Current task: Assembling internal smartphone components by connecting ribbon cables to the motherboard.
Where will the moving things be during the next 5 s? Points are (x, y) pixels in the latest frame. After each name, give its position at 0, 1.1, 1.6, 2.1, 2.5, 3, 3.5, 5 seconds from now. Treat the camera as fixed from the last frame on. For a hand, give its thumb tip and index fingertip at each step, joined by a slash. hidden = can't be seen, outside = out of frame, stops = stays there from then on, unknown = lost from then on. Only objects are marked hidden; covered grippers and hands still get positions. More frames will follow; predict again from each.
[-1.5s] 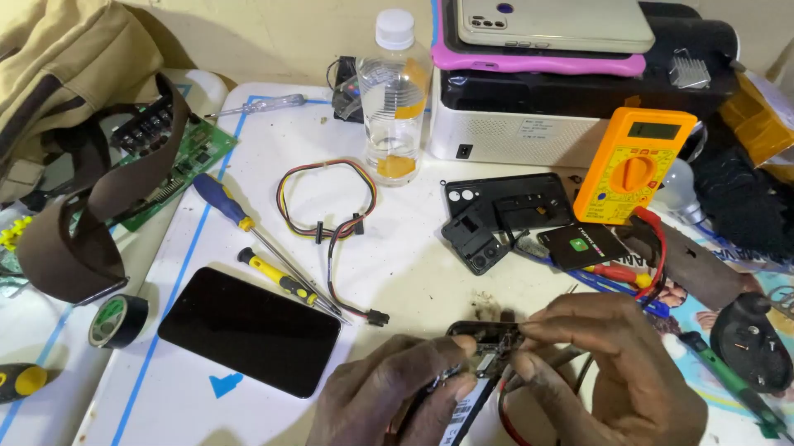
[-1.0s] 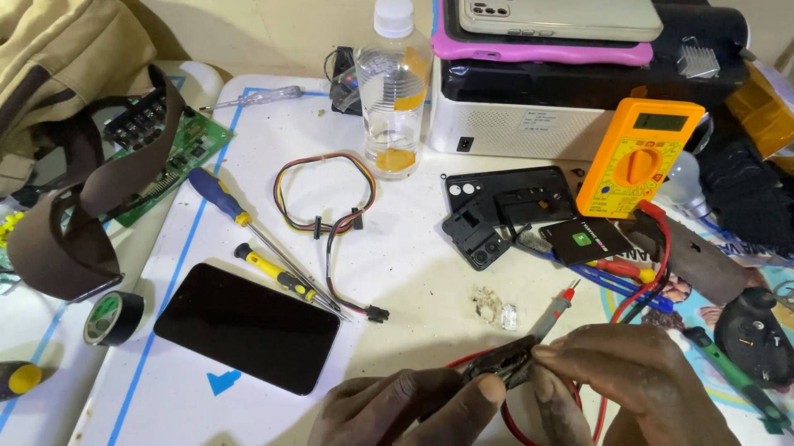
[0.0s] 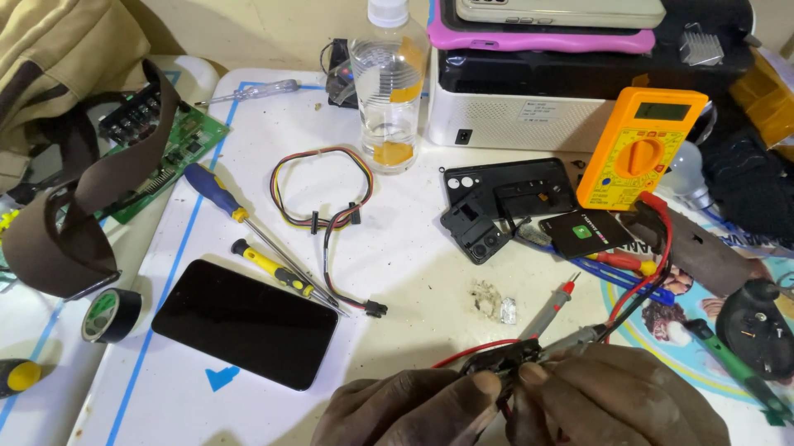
opened smartphone body with white label: (499, 365) (478, 397) (481, 396) (482, 400) (481, 396) (476, 399) (474, 407) (483, 404)
smartphone motherboard: (511, 362) (481, 351) (475, 341) (474, 339) (476, 340) (477, 346) (476, 358) (481, 360)
left hand: (491, 413)/(487, 372) (461, 361)/(467, 304) (458, 356)/(466, 310) (456, 350)/(471, 316) (430, 332)/(468, 332) (452, 338)/(468, 345) (456, 349)/(458, 367) (459, 365)/(474, 350)
right hand: (513, 385)/(528, 372) (520, 332)/(516, 311) (504, 335)/(498, 302) (498, 349)/(496, 304) (503, 341)/(501, 300) (516, 331)/(507, 306) (511, 341)/(505, 317) (521, 337)/(517, 319)

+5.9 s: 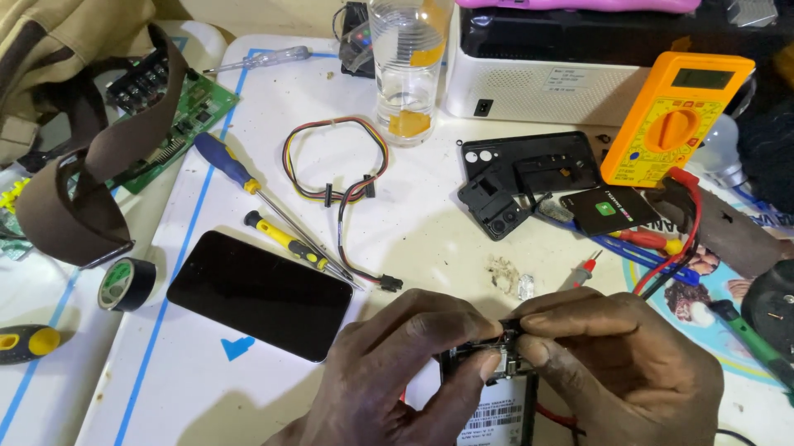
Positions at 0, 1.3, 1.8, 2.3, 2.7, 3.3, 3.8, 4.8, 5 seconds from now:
opened smartphone body with white label: (494, 399) (484, 402) (483, 401) (490, 403) (487, 406) (486, 396) (496, 381) (538, 313) (535, 314)
smartphone motherboard: (499, 356) (486, 362) (490, 363) (499, 369) (492, 374) (494, 357) (500, 335) (481, 339) (512, 374)
left hand: (497, 351)/(495, 326) (479, 337)/(476, 327) (482, 348)/(484, 322) (487, 352)/(486, 335) (479, 346)/(480, 337) (482, 344)/(489, 301) (484, 338)/(494, 318) (457, 301)/(488, 277) (488, 361)/(507, 344)
right hand: (520, 338)/(533, 321) (512, 354)/(520, 332) (517, 354)/(522, 335) (515, 358)/(525, 335) (513, 375)/(530, 353) (519, 354)/(530, 326) (532, 321)/(538, 295) (562, 284)/(571, 220) (569, 264)/(564, 208)

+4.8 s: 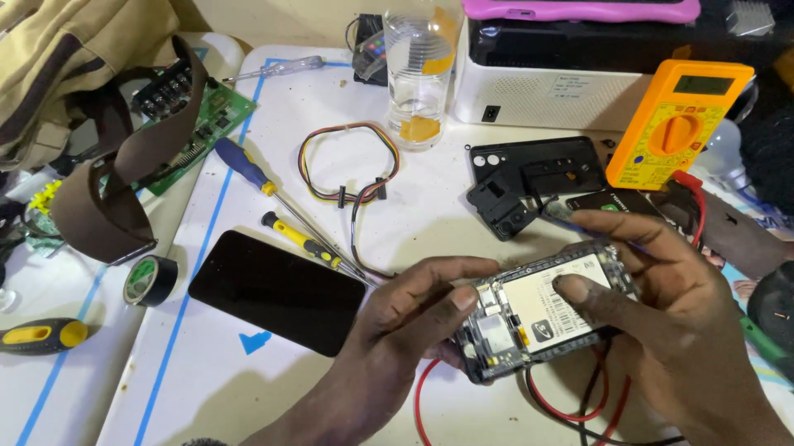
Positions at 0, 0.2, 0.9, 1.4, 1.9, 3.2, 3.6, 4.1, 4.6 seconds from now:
opened smartphone body with white label: (546, 310) (543, 311) (425, 234) (425, 231) (422, 241) (444, 249) (459, 255) stops
smartphone motherboard: (491, 334) (521, 368) (478, 277) (484, 286) (487, 291) (495, 305) (498, 316) stops
left hand: (469, 296)/(497, 275) (499, 354)/(516, 339) (466, 304)/(439, 243) (473, 317)/(432, 243) (484, 332)/(419, 317) (478, 339)/(452, 244) (475, 327)/(460, 243) (482, 346)/(458, 265) (479, 332)/(462, 256)
right hand: (569, 283)/(578, 222) (576, 262)/(571, 210) (514, 334)/(526, 308) (508, 332)/(513, 318) (508, 312)/(513, 308) (535, 306)/(545, 284) (523, 324)/(526, 265) (521, 330)/(527, 268) (516, 325)/(526, 270)

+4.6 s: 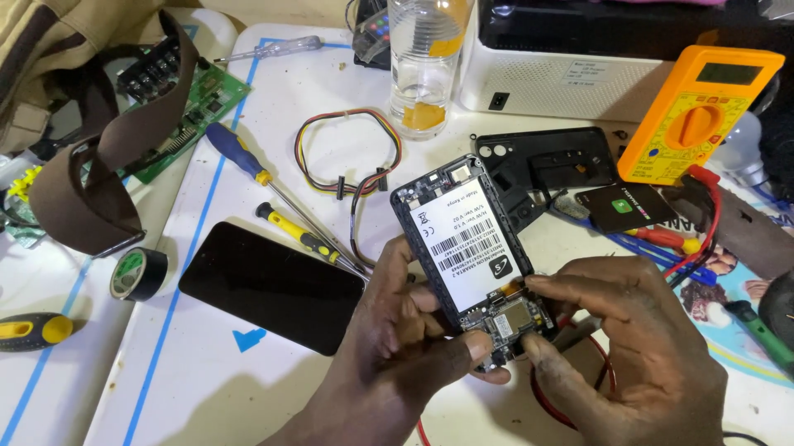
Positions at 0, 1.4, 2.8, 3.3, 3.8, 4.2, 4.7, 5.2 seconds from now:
opened smartphone body with white label: (469, 256) (469, 255) (476, 268) (485, 269) (531, 249) (525, 267) stops
smartphone motherboard: (509, 323) (509, 322) (509, 340) (510, 347) (502, 321) (458, 295) (479, 317) (480, 320)
left hand: (490, 342)/(471, 257) (481, 339)/(473, 232) (495, 342)/(477, 246) (501, 348)/(486, 248) (503, 336)/(498, 305) (469, 301)/(464, 278) (487, 323)/(479, 306) (491, 332)/(484, 310)
right hand: (526, 330)/(538, 272) (525, 333)/(542, 279) (551, 335)/(547, 282) (535, 333)/(542, 288) (544, 330)/(566, 293) (524, 325)/(535, 291) (531, 314)/(542, 289) (523, 314)/(531, 298)

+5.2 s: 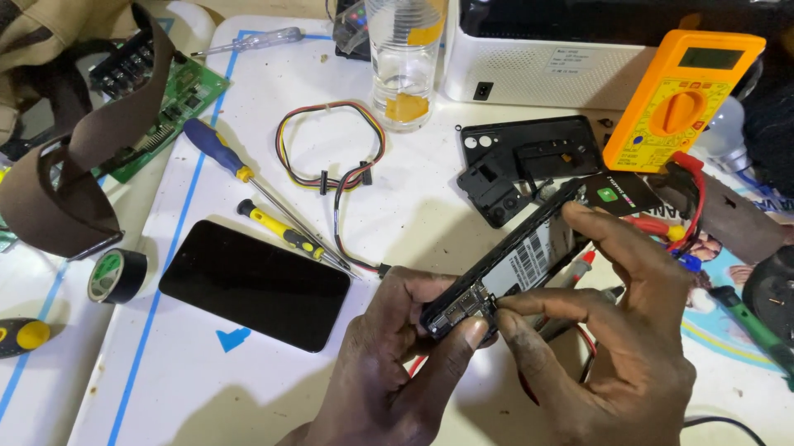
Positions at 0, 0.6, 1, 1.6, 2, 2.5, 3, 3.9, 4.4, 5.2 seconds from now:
opened smartphone body with white label: (509, 263) (507, 265) (506, 266) (508, 265) (518, 292) (509, 257) (528, 291) (526, 293) (526, 299) (524, 307)
smartphone motherboard: (463, 313) (468, 316) (467, 317) (465, 316) (461, 312) (475, 212) (516, 218) (517, 229) (516, 230) (511, 234)
left hand: (474, 325)/(467, 303) (481, 334)/(471, 300) (484, 335)/(473, 295) (478, 330)/(467, 300) (466, 318)/(459, 276) (482, 188)/(466, 179) (502, 222)/(497, 199) (494, 234)/(497, 207) (509, 242)/(505, 217) (511, 262)/(503, 214)
right hand: (506, 306)/(514, 290) (508, 309)/(511, 293) (514, 308)/(515, 289) (515, 306)/(517, 286) (505, 312)/(504, 288) (505, 321)/(538, 251) (541, 270)/(547, 243) (530, 266)/(540, 249) (542, 277)/(534, 267) (552, 268)/(542, 254)

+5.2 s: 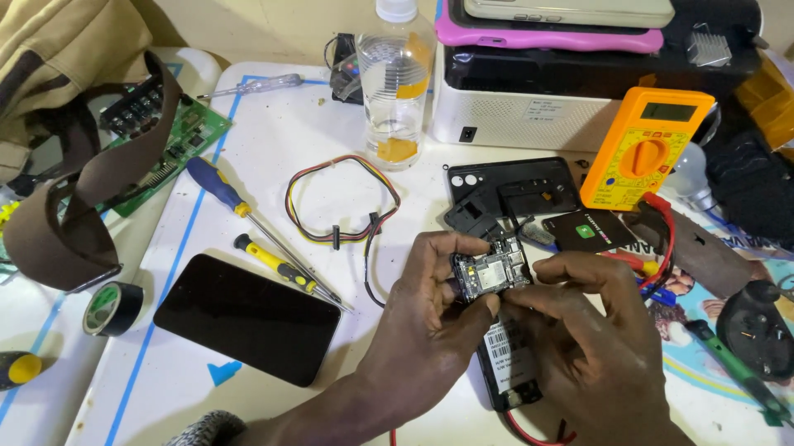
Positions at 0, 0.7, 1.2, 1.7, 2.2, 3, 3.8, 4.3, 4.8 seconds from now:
left hand: (491, 297)/(484, 252) (493, 303)/(481, 248) (477, 278)/(478, 250) (483, 277)/(479, 252) (485, 275)/(484, 231) (486, 283)/(484, 239) (481, 286)/(484, 250) (488, 284)/(486, 252) (491, 291)/(487, 260)
right hand: (531, 303)/(520, 290) (515, 327)/(506, 295) (511, 294)/(519, 279) (506, 295)/(517, 283) (509, 300)/(520, 287) (506, 297)/(520, 290) (512, 304)/(522, 283) stops

